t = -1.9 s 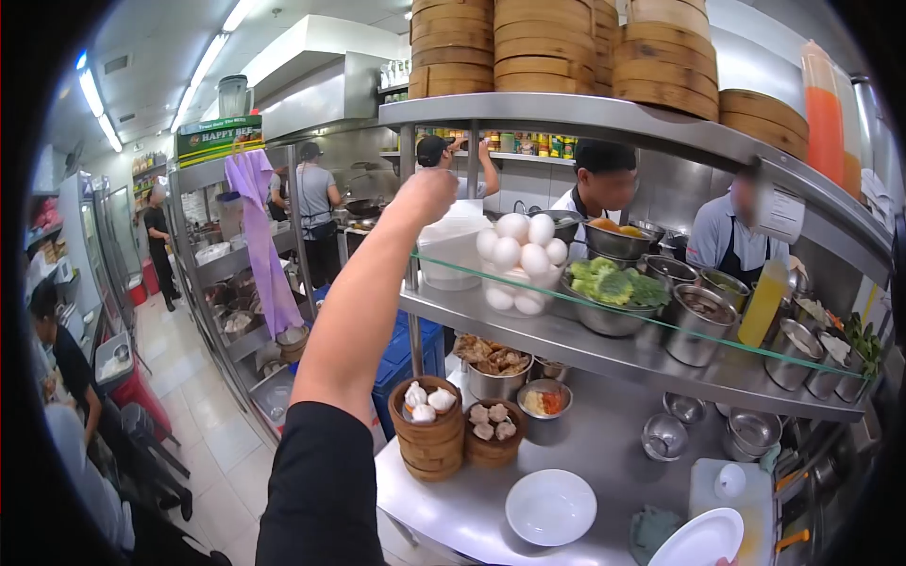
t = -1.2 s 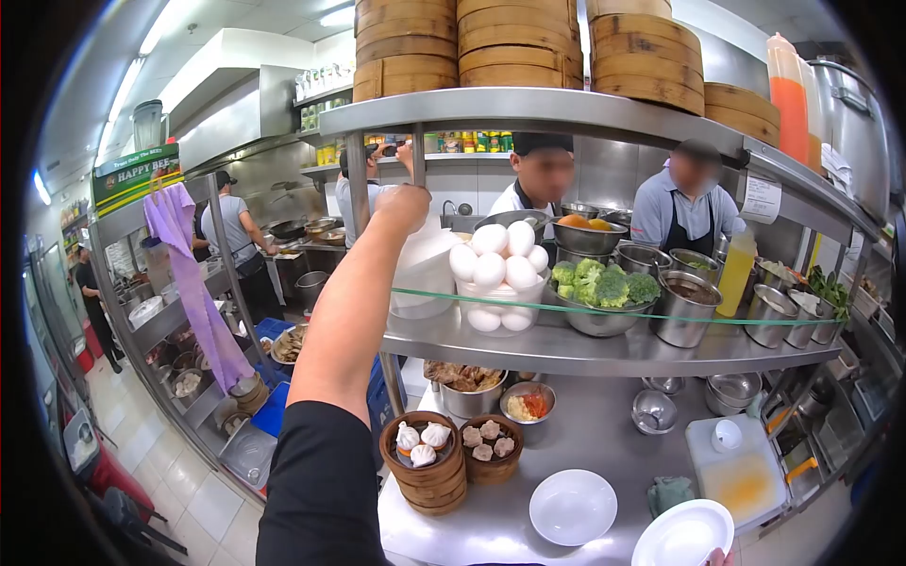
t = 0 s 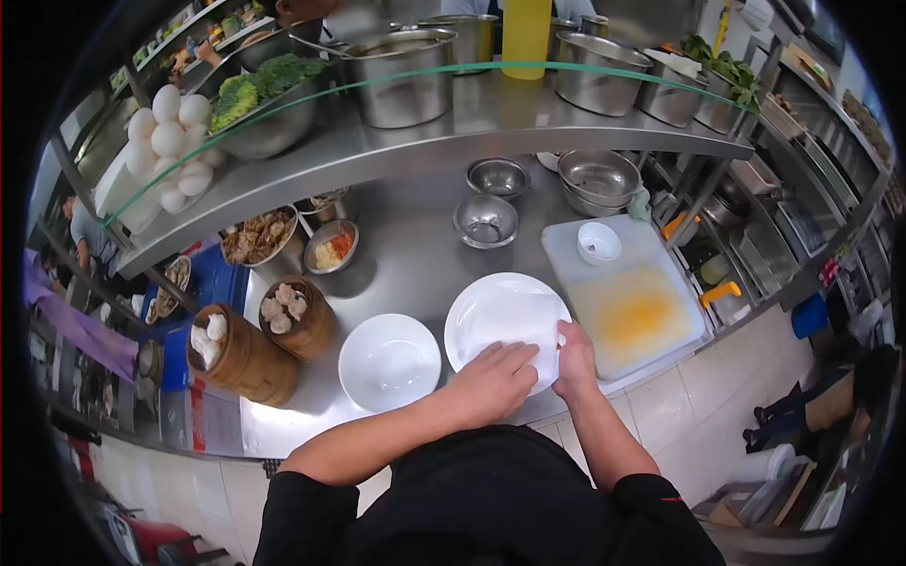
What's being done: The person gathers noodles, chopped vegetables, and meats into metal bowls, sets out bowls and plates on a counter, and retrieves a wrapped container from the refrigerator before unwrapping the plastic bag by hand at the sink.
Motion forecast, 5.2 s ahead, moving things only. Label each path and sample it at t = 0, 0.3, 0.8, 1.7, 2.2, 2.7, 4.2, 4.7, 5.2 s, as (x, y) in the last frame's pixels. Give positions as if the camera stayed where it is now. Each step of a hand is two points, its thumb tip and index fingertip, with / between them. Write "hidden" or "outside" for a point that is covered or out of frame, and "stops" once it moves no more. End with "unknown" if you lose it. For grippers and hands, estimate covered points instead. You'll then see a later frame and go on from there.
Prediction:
white plate: (507, 331) (503, 327) (470, 323) (453, 345) stops
large white bowl: (389, 362) (389, 362) (381, 376) (357, 398) (357, 398) (362, 392) (422, 291) (417, 298) (425, 319)
white paper napkin: (510, 325) (510, 331) (446, 320) (446, 320) (446, 320) (432, 344) (468, 342) hidden hidden
left hand: (522, 393)/(521, 380) (513, 388)/(501, 357) (352, 409)/(350, 397) (343, 416)/(340, 417) (353, 426)/(357, 434) (352, 427)/(353, 424) (426, 331)/(428, 327) (410, 336)/(407, 335) (409, 349)/(413, 353)
right hand: (560, 323)/(549, 315) (545, 309)/(534, 305) (502, 297)/(505, 288) (577, 195)/(578, 192) (539, 195)/(539, 190) (467, 344)/(447, 322) (489, 323)/(482, 300) (462, 298)/(460, 274) (484, 312)/(488, 304)

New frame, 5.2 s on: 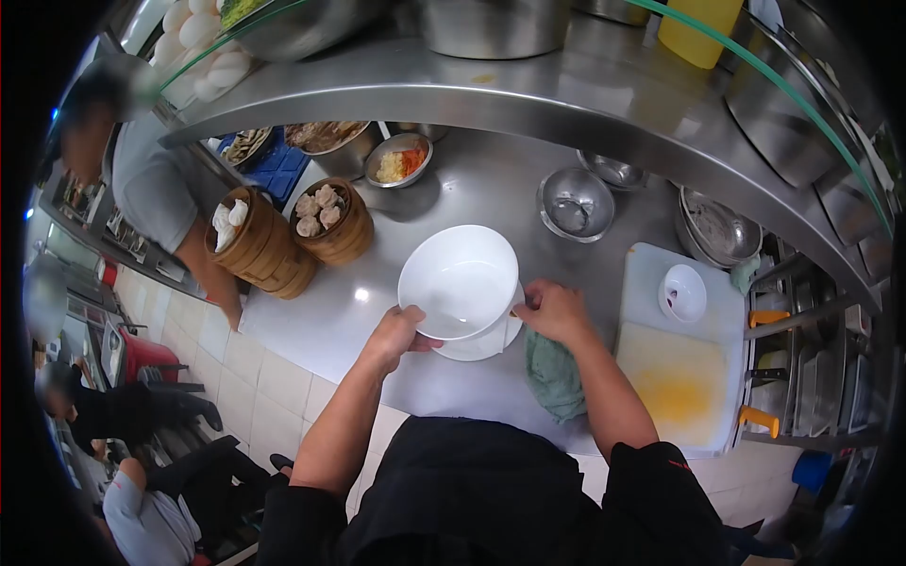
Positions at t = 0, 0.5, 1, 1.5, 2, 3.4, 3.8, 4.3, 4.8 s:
white plate: (476, 347) (476, 347) (476, 347) (468, 352) (451, 363) (421, 375) (428, 379) (357, 435) (248, 413)
large white bowl: (459, 282) (463, 286) (464, 288) (468, 286) (454, 298) (398, 319) (402, 324) (330, 378) (231, 369)
left hand: (420, 312)/(427, 314) (421, 313)/(425, 315) (401, 314)/(398, 311) (425, 314)/(425, 312) (407, 303)/(429, 301) (366, 326)/(379, 324) (365, 332)/(378, 328) (295, 397)/(308, 386) (214, 391)/(222, 378)
right hand: (521, 308)/(532, 299) (531, 297)/(533, 298) (555, 302)/(554, 286) (516, 249)/(511, 261) (499, 271)/(504, 277) (648, 158)/(663, 157) (651, 183)/(665, 187) (560, 384)/(570, 357) (501, 371)/(515, 339)

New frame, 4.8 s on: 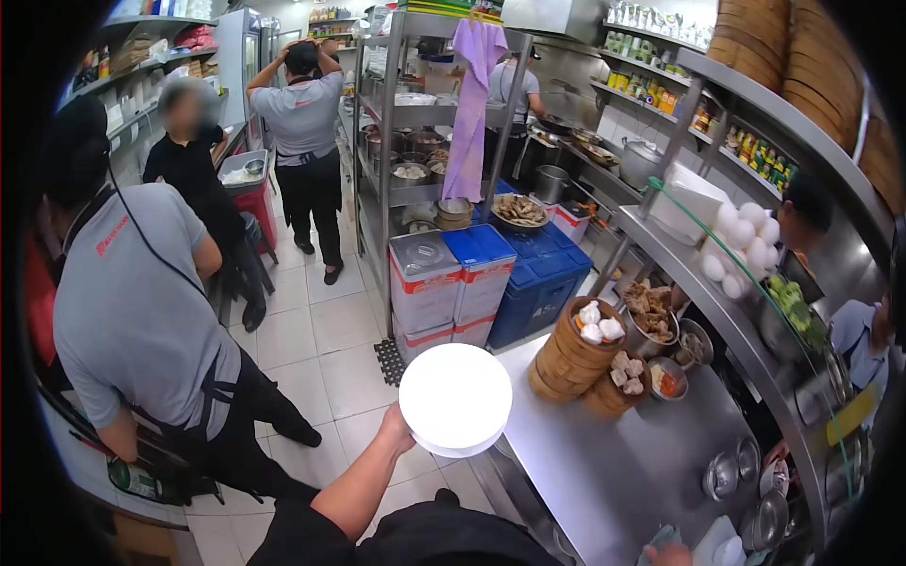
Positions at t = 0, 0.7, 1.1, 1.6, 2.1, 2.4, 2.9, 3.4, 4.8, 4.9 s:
white plate: (456, 450) (352, 328) (337, 272) (301, 226) (304, 158) (312, 133) (325, 123) (344, 119) (389, 117) (389, 117)
large white bowl: (454, 396) (353, 283) (339, 237) (297, 200) (302, 140) (310, 118) (328, 110) (349, 107) (393, 108) (393, 108)
left hand: (419, 394)/(433, 390) (327, 292)/(338, 294) (319, 238)/(329, 244) (284, 214)/(288, 219) (294, 154)/(297, 155) (303, 132)/(306, 132) (321, 121)/(323, 121) (341, 117)/(344, 117) (374, 114)/(376, 116) (369, 112)/(371, 115)
right hand: (647, 544)/(661, 531) (371, 291)/(380, 285) (360, 254)/(361, 249) (314, 203)/(312, 209) (331, 146)/(334, 154) (328, 137)/(328, 142) (339, 111)/(341, 113) (379, 115)/(380, 116) (363, 88)/(371, 90) (366, 74)/(371, 74)

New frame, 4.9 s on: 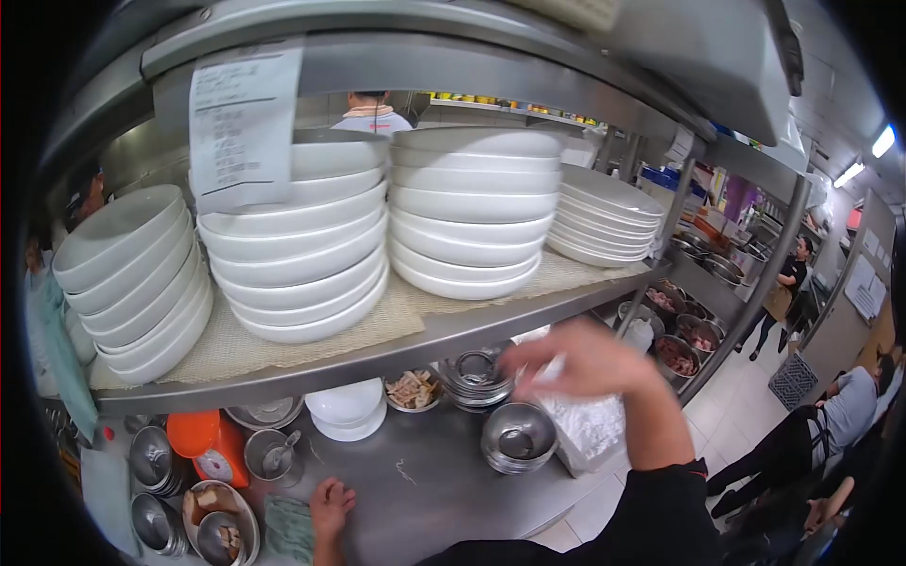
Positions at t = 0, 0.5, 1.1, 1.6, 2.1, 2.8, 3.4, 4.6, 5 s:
left hand: (338, 486)/(336, 480) (411, 531)/(404, 527) outside outside outside unknown
right hand: (521, 391)/(505, 363) (682, 183)/(680, 175) (651, 215)/(655, 181) (636, 193)/(629, 183) (667, 216)/(664, 201) outside unknown

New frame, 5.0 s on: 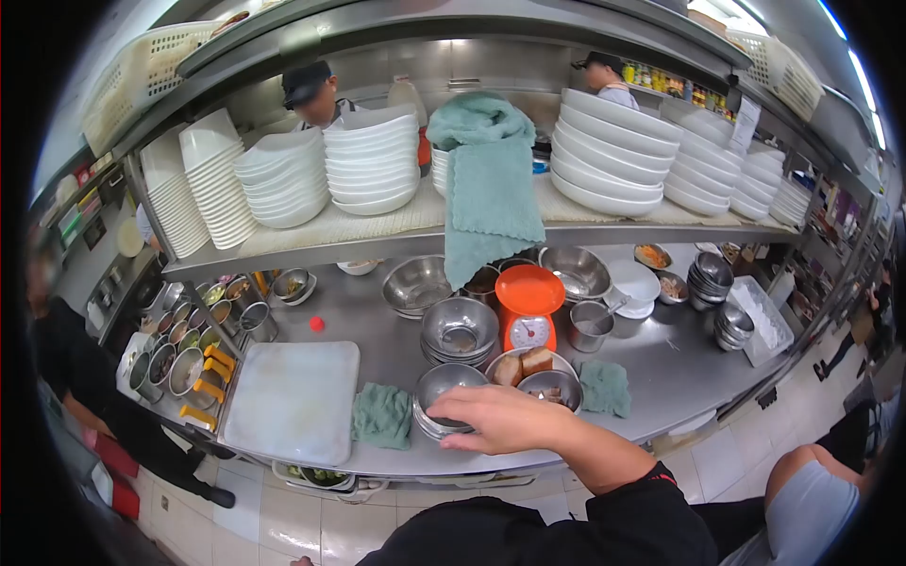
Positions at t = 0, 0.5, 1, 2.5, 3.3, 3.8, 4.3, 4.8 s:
left hand: (306, 558)/(307, 565) outside unknown
right hand: (449, 444)/(434, 415) (394, 424)/(366, 407) outside unknown

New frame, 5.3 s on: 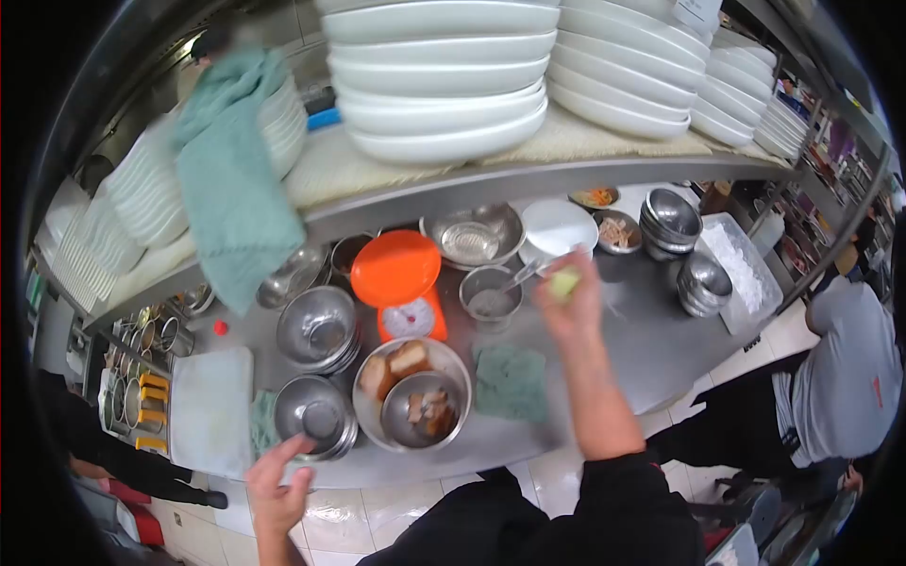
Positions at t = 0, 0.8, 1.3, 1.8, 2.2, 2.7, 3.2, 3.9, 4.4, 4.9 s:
left hand: (310, 467)/(300, 442) outside outside outside outside outside outside outside unknown
right hand: (581, 249)/(568, 260) (641, 248)/(639, 256) (317, 550)/(329, 543) (257, 548)/(254, 540) (221, 447)/(217, 419) (145, 513)/(138, 502) (216, 514)/(224, 507) (135, 522)/(138, 518) (111, 497)/(114, 496) unknown

